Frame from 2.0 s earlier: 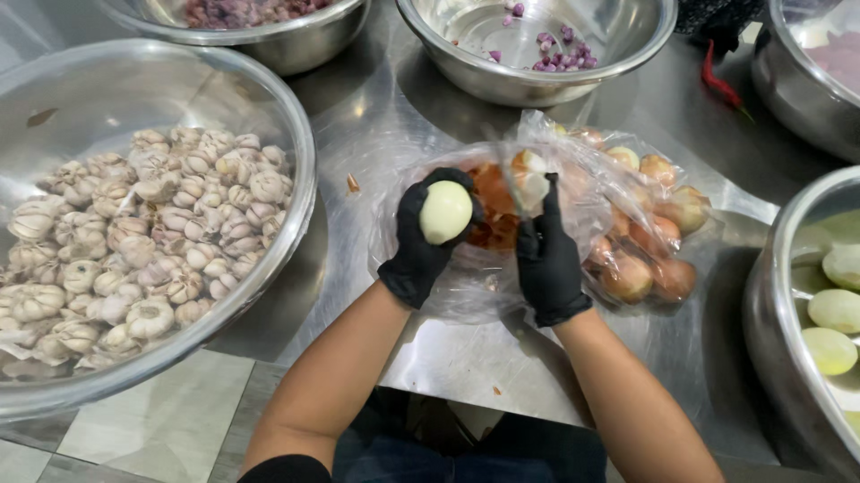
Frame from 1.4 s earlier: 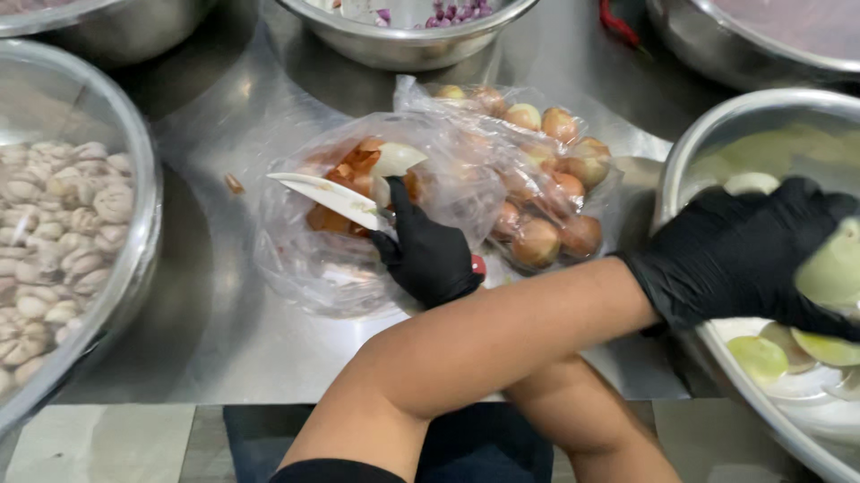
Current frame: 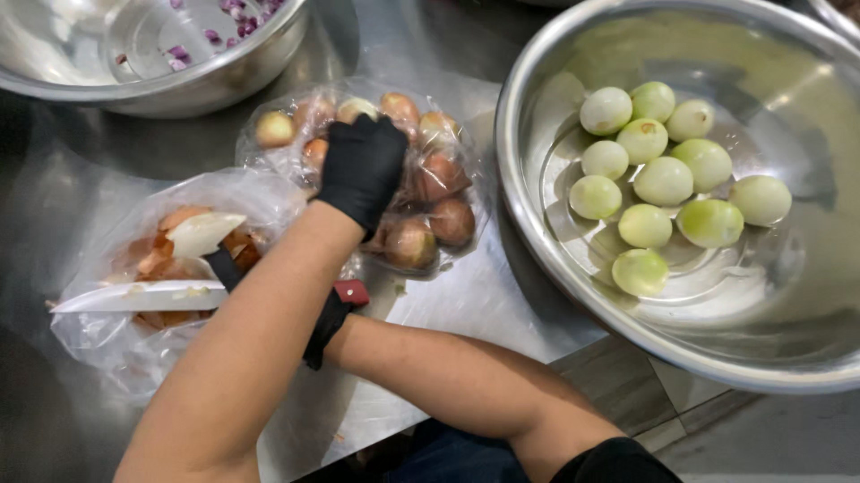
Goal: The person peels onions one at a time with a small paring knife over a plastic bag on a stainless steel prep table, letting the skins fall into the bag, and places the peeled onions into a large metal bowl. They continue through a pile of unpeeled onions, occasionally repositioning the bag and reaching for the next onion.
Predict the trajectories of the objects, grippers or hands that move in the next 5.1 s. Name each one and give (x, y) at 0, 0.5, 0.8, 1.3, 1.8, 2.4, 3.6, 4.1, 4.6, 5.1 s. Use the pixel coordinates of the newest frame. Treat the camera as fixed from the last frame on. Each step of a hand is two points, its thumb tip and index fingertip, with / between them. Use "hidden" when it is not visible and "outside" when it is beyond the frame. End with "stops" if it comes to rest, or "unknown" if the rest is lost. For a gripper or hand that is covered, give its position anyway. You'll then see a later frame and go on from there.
red-handled knife: (181, 295) (188, 289) (200, 290) (162, 280) (215, 264) (270, 245) (268, 288) (285, 206) (311, 209) (245, 271)
yellowish onion: hidden (397, 144) (394, 137) (386, 120) (149, 127) (221, 242) (254, 277) (270, 272) (250, 241) (242, 236)
left hand: (380, 170)/(387, 159) (363, 172)/(360, 164) (412, 141)/(407, 135) (403, 159)/(386, 132) (154, 151)/(123, 79) (254, 263)/(203, 208) (281, 310)/(247, 262) (293, 275)/(260, 238) (264, 252)/(240, 204) (220, 232)/(244, 204)
right hand: (240, 328)/(233, 306) (241, 316)/(234, 292) (248, 339)/(237, 313) (247, 309)/(237, 277) (246, 284)/(238, 215) (307, 252)/(264, 186) (275, 292)/(268, 241) (297, 251)/(298, 224) (319, 246)/(302, 234) (276, 282)/(260, 217)

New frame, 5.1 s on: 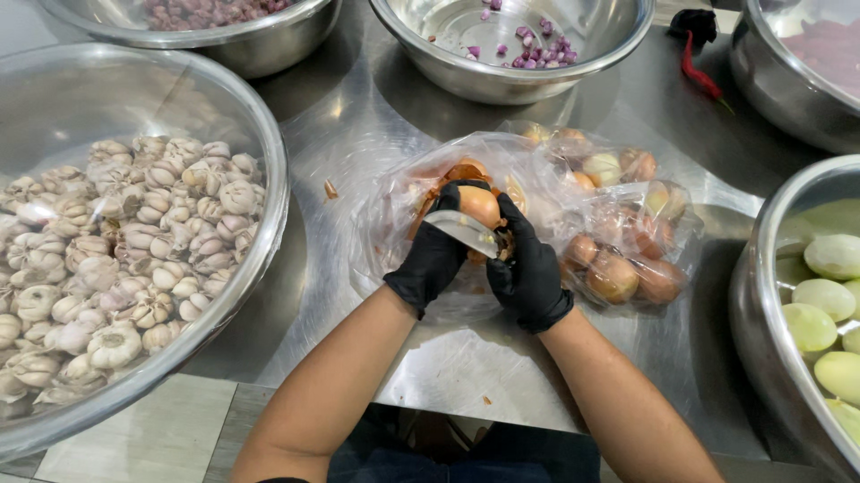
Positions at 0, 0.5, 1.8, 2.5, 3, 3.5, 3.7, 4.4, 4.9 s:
red-handled knife: (473, 236) (466, 254) (491, 230) (546, 192) (575, 186) (483, 226) (508, 216) (482, 209) (512, 184)
yellowish onion: (476, 208) (481, 224) (491, 251) (495, 212) (476, 216) (481, 213) (479, 218) (480, 203) (487, 219)
left hand: (469, 198)/(487, 185) (472, 224)/(475, 203) (491, 224)/(489, 235) (506, 234)/(489, 189) (469, 222)/(499, 191) (492, 230)/(486, 193) (487, 237)/(485, 197) (487, 224)/(482, 186) (488, 237)/(489, 191)
right hand: (492, 256)/(509, 202) (494, 264)/(497, 201) (511, 246)/(512, 221) (522, 236)/(528, 215) (590, 202)/(540, 213) (514, 246)/(519, 191) (518, 226)/(509, 206) (511, 241)/(509, 185) (521, 220)/(519, 190)

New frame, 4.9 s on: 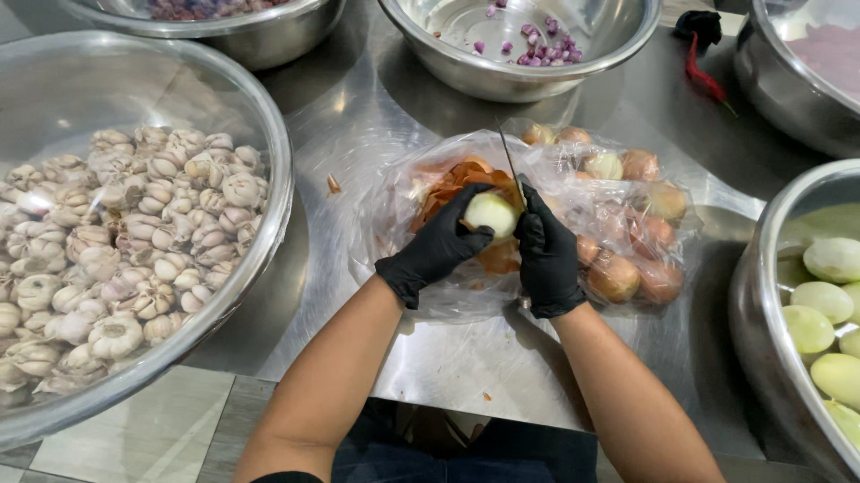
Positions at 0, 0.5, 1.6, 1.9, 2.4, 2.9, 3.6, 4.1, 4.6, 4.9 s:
red-handled knife: (516, 181) (520, 176) (483, 198) (482, 206) (496, 184) (517, 177) (506, 208) (492, 196) (597, 157) (538, 207)
yellowish onion: (490, 216) (473, 203) (481, 204) (483, 195) (480, 202) (493, 200) (475, 192) (483, 207) (449, 171) (477, 195)
left hand: (491, 234)/(493, 188) (497, 217)/(487, 184) (495, 230)/(480, 178) (491, 222)/(484, 167) (485, 228)/(486, 170) (489, 214)/(488, 188) (490, 217)/(479, 156) (502, 234)/(493, 175) (462, 195)/(442, 150) (483, 217)/(470, 169)
right hand: (524, 217)/(522, 188) (527, 223)/(519, 198) (508, 232)/(519, 183) (511, 235)/(522, 188) (514, 225)/(512, 194) (527, 227)/(520, 200) (521, 228)/(545, 177) (513, 227)/(515, 187) (585, 192)/(581, 168) (538, 224)/(548, 169)

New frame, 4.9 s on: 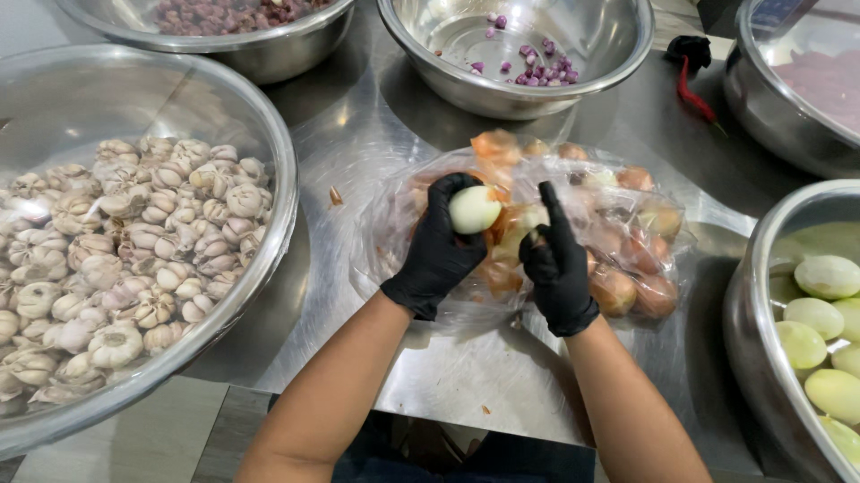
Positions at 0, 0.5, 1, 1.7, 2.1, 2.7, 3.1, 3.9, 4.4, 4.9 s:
red-handled knife: (535, 221) (526, 215) (502, 227) (444, 210) (409, 197) (413, 221) (411, 221) (492, 222) (460, 267) (471, 277)
yellowish onion: (474, 209) (475, 216) (473, 215) (650, 339) (785, 289) stops
small brown onion: hidden hidden hidden hidden hidden hidden (592, 192) (468, 245) (465, 248) (468, 259)
left hand: (481, 231)/(469, 183) (498, 238)/(484, 189) (470, 209)/(484, 188) (705, 339)/(669, 324) (613, 223)/(599, 218) (583, 203)/(586, 199) (592, 217)/(576, 187) (460, 216)/(477, 217) (486, 271)/(491, 236) (484, 286)/(493, 248)
right hand: (535, 238)/(544, 185) (521, 232)/(520, 203) (518, 254)/(523, 208) (475, 250)/(492, 212) (456, 258)/(466, 241) (443, 265)/(446, 249) (447, 265)/(449, 255) (515, 248)/(518, 197) (498, 281)/(486, 225) (496, 280)/(490, 235)

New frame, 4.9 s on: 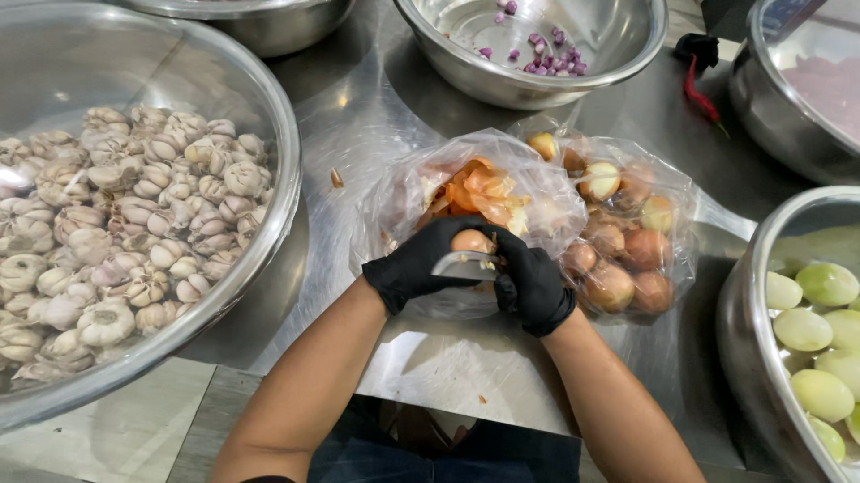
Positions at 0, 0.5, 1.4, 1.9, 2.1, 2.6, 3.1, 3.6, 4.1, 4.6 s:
red-handled knife: (473, 267) (507, 236) (617, 185) (472, 246) (476, 247) (481, 259) (484, 266) (536, 207) (576, 193) (475, 226)
small brown onion: (472, 248) (490, 247) (481, 213) (472, 232) (472, 230) (485, 244) (491, 255) (496, 223) (486, 217) (474, 213)
left hand: (487, 277)/(497, 239) (500, 270)/(497, 224) (477, 225)/(487, 191) (482, 257)/(489, 224) (488, 250)/(492, 219) (493, 279)/(505, 236) (498, 287)/(509, 248) (487, 229)/(486, 198) (486, 238)/(491, 197) (489, 236)/(487, 189)
right hand: (497, 271)/(494, 225) (517, 241)/(516, 222) (607, 210)/(589, 198) (497, 261)/(494, 212) (496, 260)/(494, 210) (499, 263)/(501, 218) (502, 269)/(498, 233) (539, 235)/(522, 224) (582, 225)/(539, 223) (496, 252)/(507, 198)

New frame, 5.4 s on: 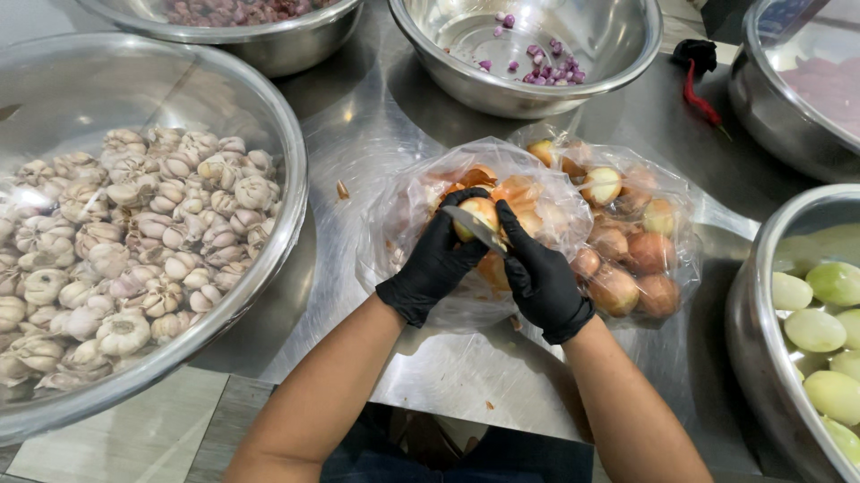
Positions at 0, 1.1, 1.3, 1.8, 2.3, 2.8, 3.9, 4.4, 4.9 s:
red-handled knife: (481, 232) (476, 228) (480, 225) (521, 218) (480, 214) (493, 203) (468, 225) stops
left hand: (491, 242)/(483, 197) (487, 231)/(473, 186) (493, 242)/(473, 194) (500, 248)/(483, 199) (491, 238)/(462, 189) (485, 235)/(467, 190) (484, 245)/(470, 199) stops
right hand: (506, 257)/(504, 210) (498, 257)/(517, 201) (499, 258)/(516, 203) (522, 237)/(521, 202) (496, 253)/(506, 205) (500, 248)/(507, 212) (493, 259)/(497, 214) (496, 268)/(497, 222) (495, 268)/(492, 216)

